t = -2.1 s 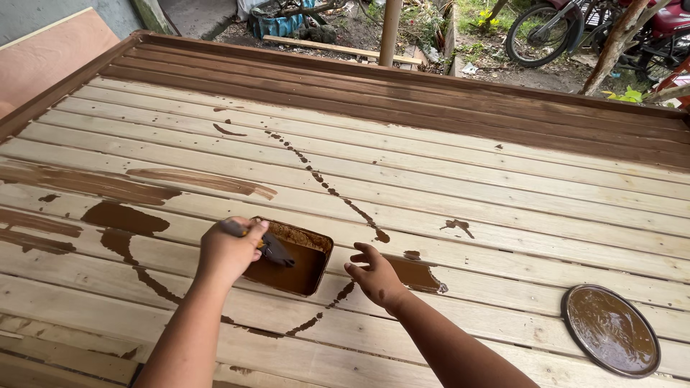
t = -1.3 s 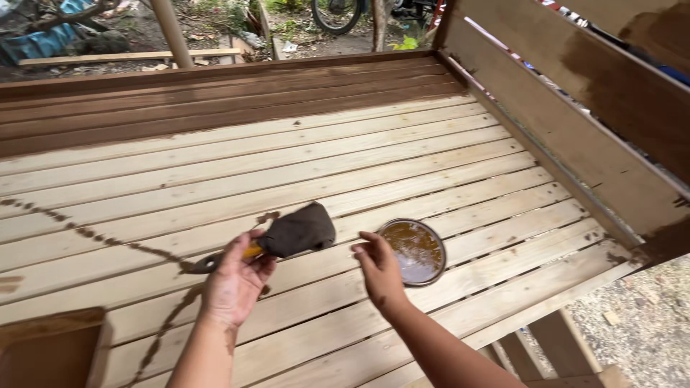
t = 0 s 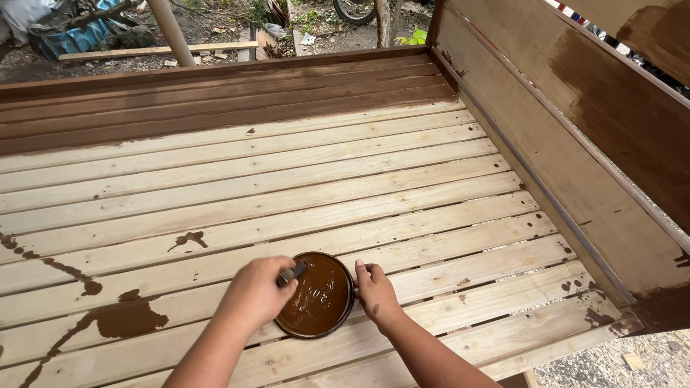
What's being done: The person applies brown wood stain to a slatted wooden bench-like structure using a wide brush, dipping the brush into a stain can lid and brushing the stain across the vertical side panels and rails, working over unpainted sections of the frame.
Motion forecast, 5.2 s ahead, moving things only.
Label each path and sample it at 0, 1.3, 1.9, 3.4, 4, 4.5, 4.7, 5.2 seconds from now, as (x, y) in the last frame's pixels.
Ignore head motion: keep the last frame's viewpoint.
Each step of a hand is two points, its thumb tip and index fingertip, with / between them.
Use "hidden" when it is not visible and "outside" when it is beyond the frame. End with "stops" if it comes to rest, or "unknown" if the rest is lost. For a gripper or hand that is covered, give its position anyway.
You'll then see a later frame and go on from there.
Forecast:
wide brush with yellow handle and dark cloth-wrapped head: (291, 274) (396, 211) (509, 192) (501, 162) (597, 241) (604, 246) (544, 188) (632, 294)
left hand: (299, 281)/(297, 266) (368, 210)/(384, 219) (487, 187)/(498, 194) (503, 163)/(499, 160) (612, 247)/(605, 239) (604, 248)/(612, 235) (551, 187)/(553, 177) (646, 301)/(644, 277)
right hand: (358, 263)/(359, 272) (514, 257)/(507, 248) (625, 249)/(599, 238) (612, 308)/(630, 301) (626, 321)/(642, 314) (636, 335)/(650, 332) (639, 343)/(658, 344) (645, 349)/(652, 347)

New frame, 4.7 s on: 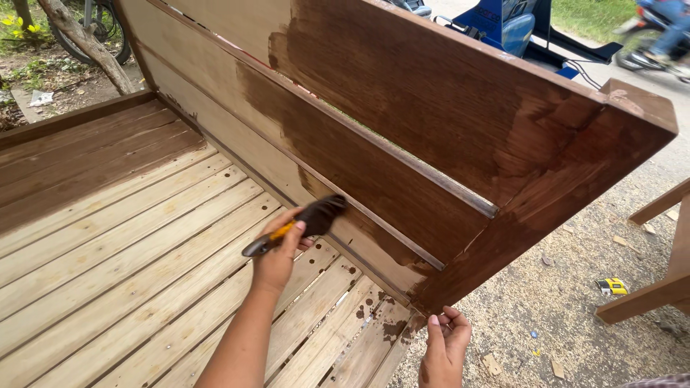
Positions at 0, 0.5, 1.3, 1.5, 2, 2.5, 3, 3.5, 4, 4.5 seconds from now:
wide brush with yellow handle and dark cloth-wrapped head: (300, 224) (396, 306) outside outside outside outside outside outside (198, 374) (256, 326)
left hand: (303, 222)/(304, 208) (406, 308)/(398, 283) outside outside outside outside outside outside (188, 370)/(203, 350) (237, 331)/(244, 328)
right hand: (436, 319)/(447, 309) (439, 325)/(445, 315) outside outside outside (244, 364)/outside (325, 334)/(325, 362) (329, 342)/(331, 355) (360, 344)/(360, 338) (407, 337)/(400, 327)

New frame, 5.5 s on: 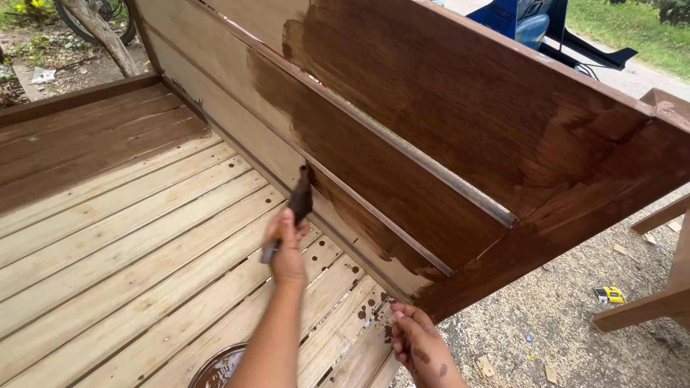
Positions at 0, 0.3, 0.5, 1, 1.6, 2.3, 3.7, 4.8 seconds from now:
wide brush with yellow handle and dark cloth-wrapped head: (292, 210) (366, 269) (364, 268) (296, 205) (292, 212) (336, 244) (329, 288) (368, 316)
left hand: (287, 212)/(294, 209) (372, 276)/(360, 253) (367, 273)/(358, 247) (300, 209)/(293, 197) (294, 217)/(293, 206) (331, 231)/(342, 228) (332, 278)/(346, 278) (370, 316)/(360, 293)
right hand: (399, 315)/(392, 310) (419, 310)/(412, 305) (422, 317)/(413, 312) (436, 332)/(423, 328) (406, 311)/(395, 304) (423, 308)/(408, 316) (421, 305)/(414, 307) (423, 331)/(417, 324)

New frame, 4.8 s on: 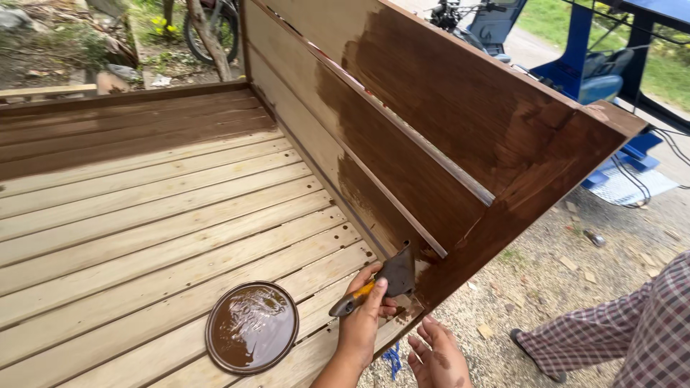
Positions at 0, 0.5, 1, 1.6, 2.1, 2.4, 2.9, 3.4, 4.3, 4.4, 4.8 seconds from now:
wide brush with yellow handle and dark cloth-wrapped head: (379, 283) (232, 283) (255, 312) (239, 323) (309, 235) (364, 225) (360, 220) (362, 226) (357, 223) (361, 231) (362, 231)
left hand: (381, 280)/(377, 266) (240, 274)/(235, 272) (263, 305)/(255, 300) (189, 304)/(226, 314) (301, 261)/(309, 239) (367, 244)/(366, 235) (368, 242)/(356, 224) (367, 248)/(360, 231) (361, 245)/(357, 233) stops
right hand: (429, 322)/(425, 319) (374, 320)/(367, 318) (328, 326)/(313, 339) (337, 317)/(326, 329) (387, 303)/(376, 310) (418, 306)/(407, 311) (428, 309)/(417, 312) (422, 308)/(412, 312) (420, 311)/(409, 313) (421, 312)/(408, 313) (424, 307)/(410, 307)

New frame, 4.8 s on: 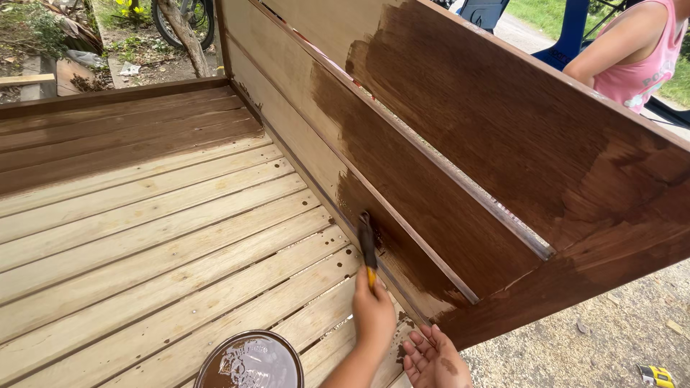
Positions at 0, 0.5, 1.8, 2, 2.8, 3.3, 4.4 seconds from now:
wide brush with yellow handle and dark cloth-wrapped head: (369, 252) (364, 253) (327, 227) (316, 219) (281, 248) (230, 360) (255, 305)
left hand: (371, 271)/(359, 254) (359, 272)/(350, 260) (320, 241)/(327, 237) (318, 237)/(323, 233) (288, 281)/(289, 260) (217, 359)/(233, 350) (249, 302)/(260, 297)
right hand: (438, 332)/(422, 331) (430, 326)/(414, 327) (427, 329)/(411, 329) (426, 329)/(410, 330) (333, 364)/(328, 374) (320, 361)/(315, 361) (367, 311)/(365, 308)

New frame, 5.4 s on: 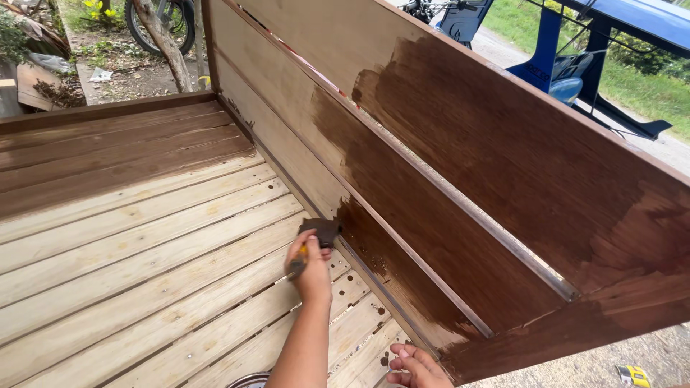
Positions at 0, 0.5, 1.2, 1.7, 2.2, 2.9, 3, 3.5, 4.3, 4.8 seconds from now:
wide brush with yellow handle and dark cloth-wrapped head: (312, 242) (330, 251) (333, 259) (330, 262) (354, 265) (360, 274) (337, 275) (362, 279) (362, 281) (354, 280)
left hand: (317, 237)/(321, 233) (329, 242)/(332, 241) (339, 254)/(343, 248) (338, 256)/(343, 251) (353, 256)/(357, 253) (355, 267)/(360, 263) (344, 268)/(350, 265) (359, 264)/(363, 261) (358, 260)/(360, 258) (358, 269)/(363, 266)
right hand: (401, 354)/(394, 351) (400, 355)/(390, 353) (397, 357)/(390, 356) (397, 359)/(388, 359) (409, 356)/(397, 358) (409, 359)/(397, 360) (411, 356)/(400, 357) (413, 362)/(400, 361) (420, 363)/(403, 361) (424, 359)/(407, 358)

